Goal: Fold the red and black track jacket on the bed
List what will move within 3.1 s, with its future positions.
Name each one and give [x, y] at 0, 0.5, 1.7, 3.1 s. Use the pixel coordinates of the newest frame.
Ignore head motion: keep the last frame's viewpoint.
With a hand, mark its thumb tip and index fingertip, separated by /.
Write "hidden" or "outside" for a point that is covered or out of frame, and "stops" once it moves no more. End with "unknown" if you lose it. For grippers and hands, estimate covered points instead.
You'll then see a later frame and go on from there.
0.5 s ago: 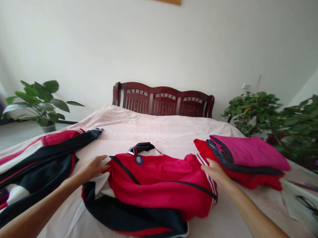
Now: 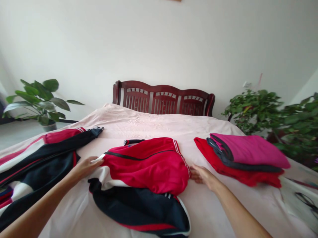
red, black and white track jacket with blue badge: [144, 175] [145, 171] [153, 175] [156, 177]
right hand: [190, 163]/[189, 168] [200, 154]/[200, 150] [208, 189]/[203, 183] [193, 220]/[183, 196]

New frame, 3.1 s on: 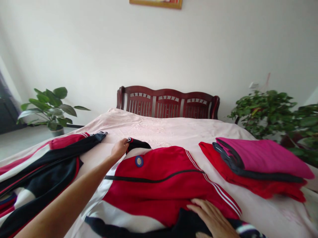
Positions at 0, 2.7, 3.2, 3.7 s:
left hand: [129, 143]/[131, 144] [112, 160]/[115, 159] unknown

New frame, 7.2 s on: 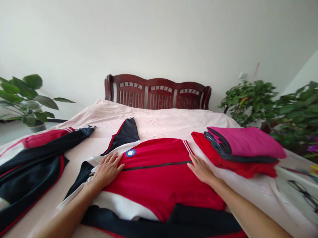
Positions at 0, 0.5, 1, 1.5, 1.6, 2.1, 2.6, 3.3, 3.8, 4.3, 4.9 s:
red, black and white track jacket with blue badge: [149, 177] [156, 176] [150, 176] [149, 175] [148, 175] [149, 175] [149, 176] [151, 175] stops
left hand: [122, 164]/[122, 154] [122, 163]/[122, 155] [120, 163]/[121, 155] [117, 161]/[119, 155] [106, 159]/[110, 154] [85, 168]/[81, 172] [93, 166]/[87, 174] [118, 167]/[119, 157] [118, 172]/[121, 160] stops

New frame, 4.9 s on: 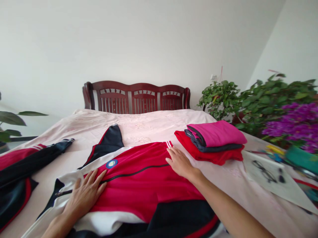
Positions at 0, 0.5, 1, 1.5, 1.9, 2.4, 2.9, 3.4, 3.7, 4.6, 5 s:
red, black and white track jacket with blue badge: [137, 182] [137, 182] [137, 180] [137, 181] [135, 182] [134, 183] [134, 184] [133, 185] [131, 187] [128, 192] [124, 198]
left hand: [103, 183]/[105, 170] [103, 182]/[105, 170] [104, 183]/[106, 170] [105, 182]/[106, 169] [105, 181]/[106, 169] [105, 182]/[106, 170] [92, 196]/[95, 180] [87, 196]/[91, 182] [81, 195]/[85, 181] outside [72, 215]/[75, 220]
right hand: [167, 158]/[167, 149] [164, 151]/[166, 146] [162, 148]/[165, 143] [162, 148]/[166, 143] [159, 151]/[163, 145] [155, 172]/[158, 161] [157, 171]/[159, 160] [157, 171]/[159, 161] [138, 205]/[138, 187] [197, 225]/[187, 214] [186, 162]/[181, 159]

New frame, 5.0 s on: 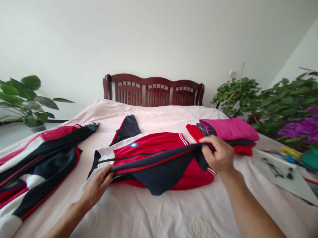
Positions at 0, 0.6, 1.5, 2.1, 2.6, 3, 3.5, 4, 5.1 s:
left hand: [114, 171]/[115, 175] [113, 180]/[114, 171] unknown
right hand: [202, 143]/[198, 141] [197, 182]/[190, 175] [216, 182]/[209, 181] [212, 178]/[204, 176] [202, 166]/[196, 167] [201, 167]/[199, 169] [192, 160]/[193, 162] [212, 158]/[207, 156] [191, 161]/[192, 164]

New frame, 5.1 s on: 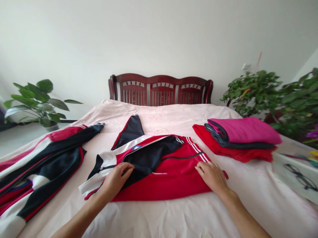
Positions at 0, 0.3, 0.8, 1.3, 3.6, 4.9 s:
left hand: [133, 168]/[136, 169] [146, 154]/[145, 147] [165, 183]/[173, 175] [125, 186]/[134, 171] [96, 200]/[104, 195] [138, 156]/[139, 148]
right hand: [198, 165]/[199, 169] [195, 167]/[196, 171] [185, 170]/[184, 171] [189, 149]/[188, 147] [222, 168]/[221, 171] [184, 155]/[182, 147]

